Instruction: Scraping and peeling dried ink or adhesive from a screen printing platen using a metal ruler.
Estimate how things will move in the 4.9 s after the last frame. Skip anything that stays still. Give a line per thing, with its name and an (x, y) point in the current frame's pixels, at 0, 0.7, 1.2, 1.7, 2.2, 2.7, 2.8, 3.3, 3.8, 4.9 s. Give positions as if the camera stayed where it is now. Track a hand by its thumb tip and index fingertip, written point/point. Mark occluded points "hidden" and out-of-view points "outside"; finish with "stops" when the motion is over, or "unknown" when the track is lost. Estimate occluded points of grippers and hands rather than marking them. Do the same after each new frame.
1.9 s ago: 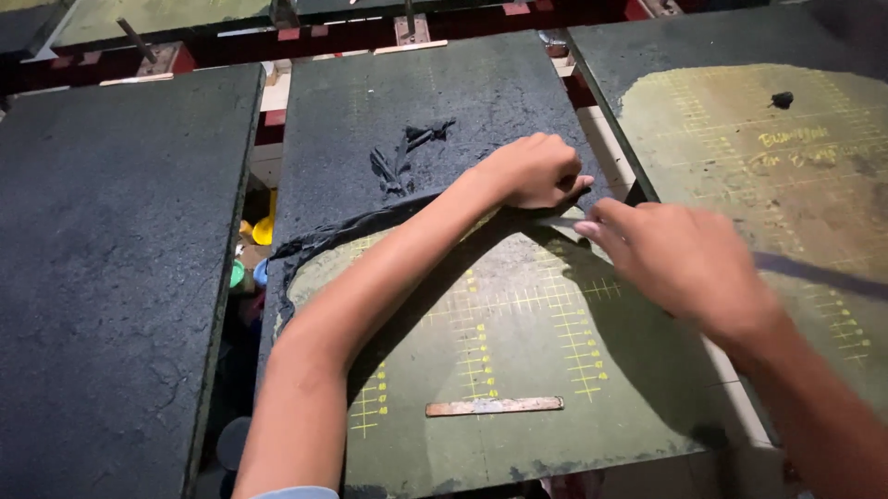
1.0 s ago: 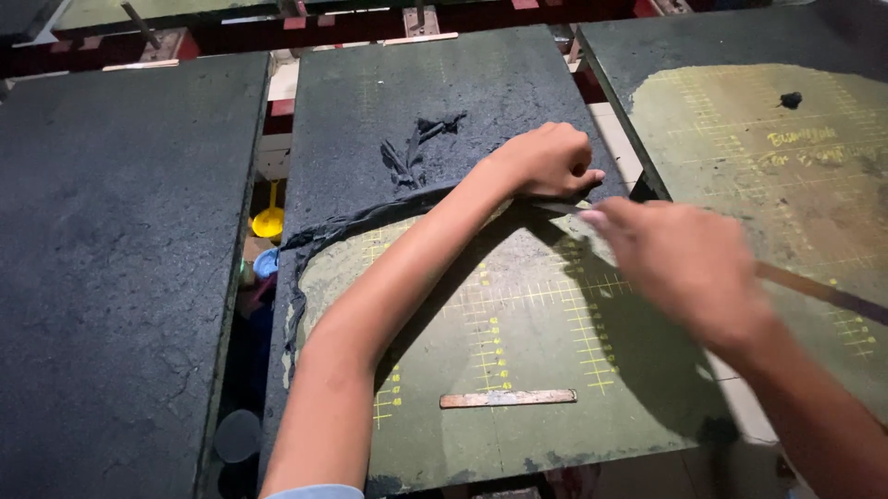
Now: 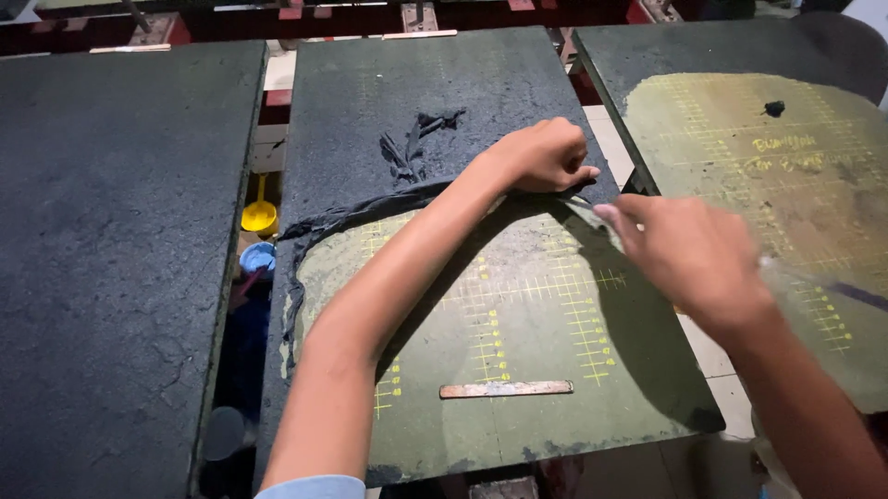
long steel ruler: (742, 255) (779, 191) (754, 201) (674, 230) (560, 258) (565, 254) (577, 252) (512, 257) (553, 257) (532, 184)
rolled strip of dried black ink film: (427, 193) (412, 194) (445, 194) (440, 191) (435, 191) (436, 189) (437, 189) (439, 189) (438, 190) (427, 193)
left hand: (595, 175)/(553, 172) (600, 203)/(566, 180) (439, 192)/(409, 162) (433, 203)/(397, 202) (421, 190)/(404, 199) (422, 187)/(397, 195) (420, 185)/(397, 196) (422, 187)/(400, 194) (420, 185)/(404, 193) (407, 151)/(371, 192)
right hand: (599, 208)/(628, 233) (708, 118)/(714, 121) (678, 133)/(677, 137) (576, 209)/(573, 185) (434, 253)/(430, 242) (434, 244)/(444, 240) (444, 239)/(450, 229) (388, 249)/(396, 245) (420, 240)/(428, 232) (476, 209)/(457, 163)

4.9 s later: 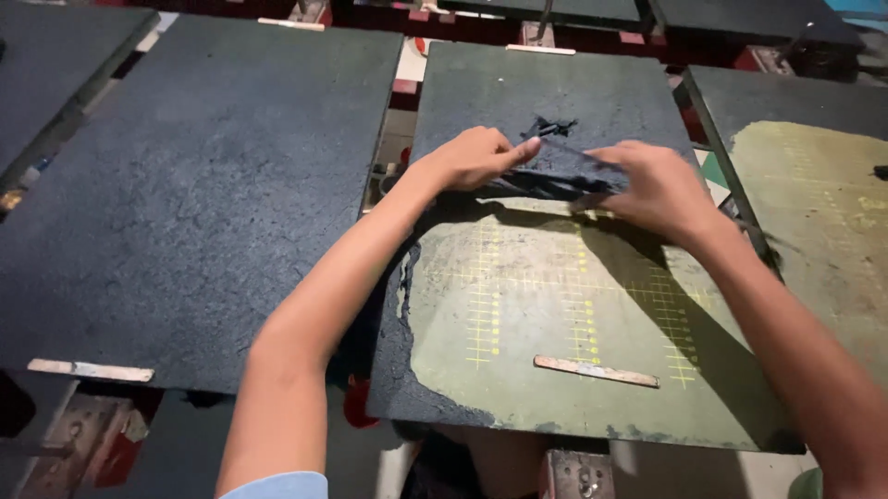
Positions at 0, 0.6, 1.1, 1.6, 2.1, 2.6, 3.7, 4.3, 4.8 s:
long steel ruler: (652, 191) (641, 183) (633, 179) (695, 74) (826, 41) (772, 66) (719, 214) (708, 212) (661, 209)
rolled strip of dried black ink film: (544, 184) (547, 180) (547, 181) (584, 184) (576, 183) (579, 187) (564, 191) stops
left hand: (538, 143)/(489, 175) (525, 188)/(506, 180) (531, 182)/(510, 180) (582, 182)/(533, 161) (580, 170)/(546, 150) (609, 207)/(569, 171) (593, 173)/(551, 171) (607, 180)/(551, 164) (604, 178)/(554, 158)
right hand: (590, 206)/(582, 162) (565, 196)/(577, 187) (563, 190)/(572, 178) (654, 101)/(664, 76) (829, 54)/(806, 66) (768, 69)/(767, 82) (590, 202)/(581, 205) (613, 195)/(648, 231) (588, 193)/(594, 205)

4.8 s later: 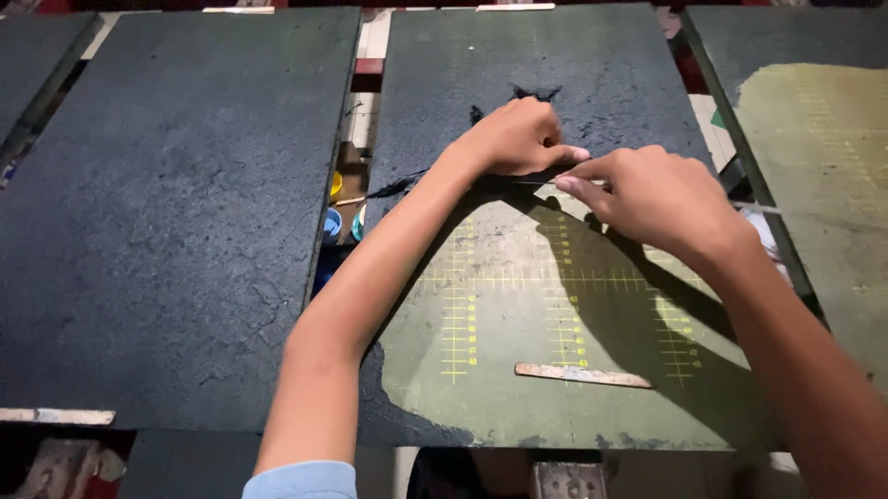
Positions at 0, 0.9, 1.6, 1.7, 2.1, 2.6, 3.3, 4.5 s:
long steel ruler: (645, 194) (638, 193) (749, 194) (772, 201) (746, 201) (635, 213) (647, 206) (673, 217)
rolled strip of dried black ink film: (534, 173) (539, 174) (539, 174) (530, 168) (523, 168) (517, 166) (505, 166) (509, 169)
left hand: (586, 156)/(527, 141) (576, 155)/(540, 166) (592, 157)/(566, 133) (591, 111)/(563, 114) (511, 167)/(460, 153) (493, 169)/(453, 175) (498, 164)/(443, 167) (454, 180)/(454, 164)
right hand: (560, 184)/(572, 193) (569, 187)/(564, 192) (600, 199)/(609, 193) (590, 208)/(601, 206) (561, 217)/(562, 216) (499, 219)/(493, 209) (521, 201)/(538, 196) (525, 209)/(528, 199)

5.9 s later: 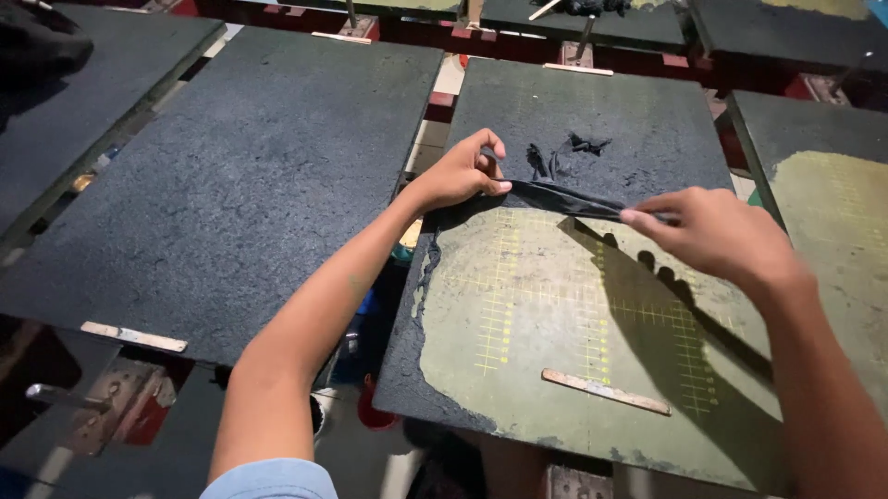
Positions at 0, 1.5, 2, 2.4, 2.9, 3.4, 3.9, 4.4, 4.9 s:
long steel ruler: (708, 229) (727, 215) (629, 214) (626, 237) (626, 239) (619, 238) (621, 238) stops
rolled strip of dried black ink film: (566, 201) (552, 201) (536, 195) (553, 194) (558, 193) (554, 196) (555, 197) (565, 195) (568, 198)
left hand: (506, 184)/(498, 161) (469, 197)/(457, 188) (471, 216)/(471, 184) (469, 217)/(475, 192) (468, 209)/(462, 206) (467, 214)/(461, 211) (485, 244)/(462, 215) (485, 236)/(461, 216) (470, 231)/(463, 212)
right hand: (625, 215)/(630, 218) (625, 176)/(633, 173) (548, 217)/(548, 187) (537, 243)/(538, 206) (533, 240)/(541, 211) stops

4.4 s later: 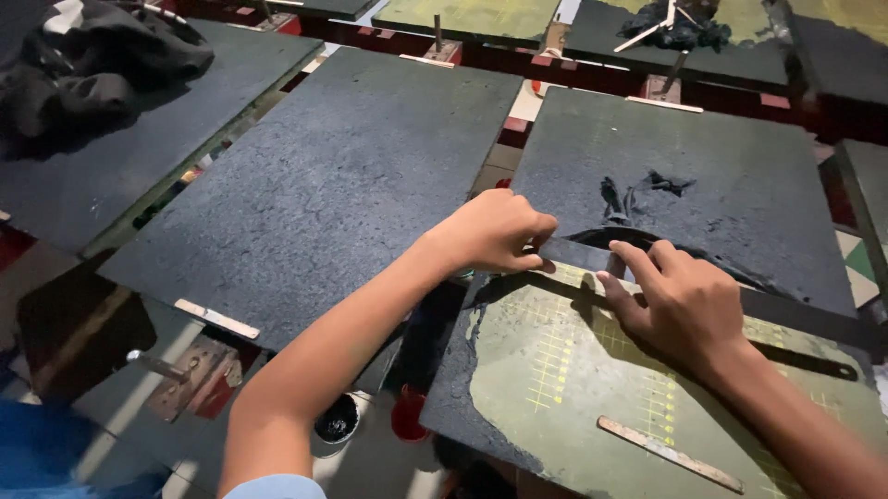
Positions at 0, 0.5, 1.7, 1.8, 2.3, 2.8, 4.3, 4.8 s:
left hand: (549, 269)/(526, 245) (533, 262)/(528, 241) (532, 271)/(531, 248) (533, 272)/(532, 247) (537, 273)/(527, 251) (538, 273)/(528, 250) (476, 192)/(478, 189) (466, 189)/(468, 187)
right hand: (600, 278)/(615, 253) (602, 278)/(618, 250) (600, 280)/(617, 253) (601, 280)/(617, 251) (599, 278)/(617, 260) (600, 278)/(617, 257) (618, 268)/(635, 246) (621, 266)/(637, 246)

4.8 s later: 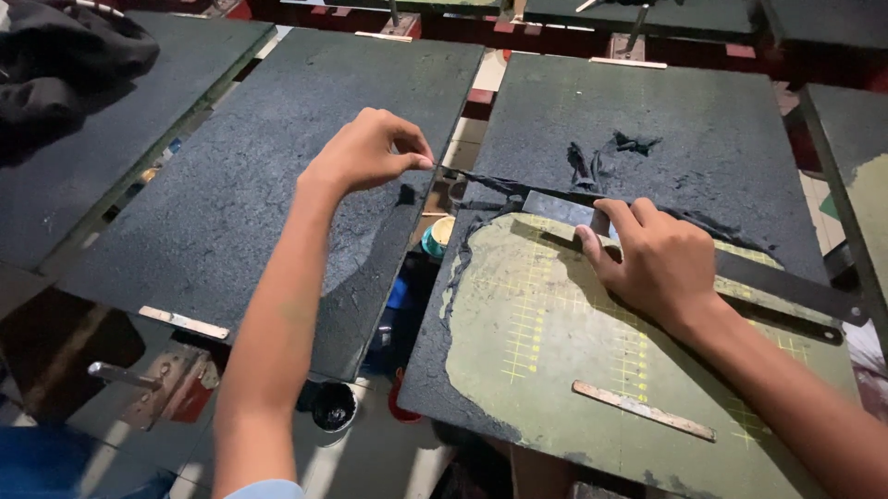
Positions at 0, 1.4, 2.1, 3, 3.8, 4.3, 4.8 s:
long steel ruler: (687, 255) (688, 259) (687, 261) (750, 248) (732, 276) (708, 288) (745, 286)
rolled strip of dried black ink film: (590, 197) (588, 196) (601, 213) (611, 205) (616, 206) stops
left hand: (427, 167)/(429, 164) (409, 156)/(414, 152) (509, 196)/(504, 164) (596, 205)/(548, 197) (589, 198)/(550, 200) (594, 202)/(573, 185) (596, 203)/(555, 188)
right hand: (587, 232)/(602, 209) (587, 233)/(601, 201) (601, 220)/(622, 179) (628, 253)/(646, 253) (607, 246)/(597, 237) (586, 261)/(573, 237) (625, 244)/(620, 239)

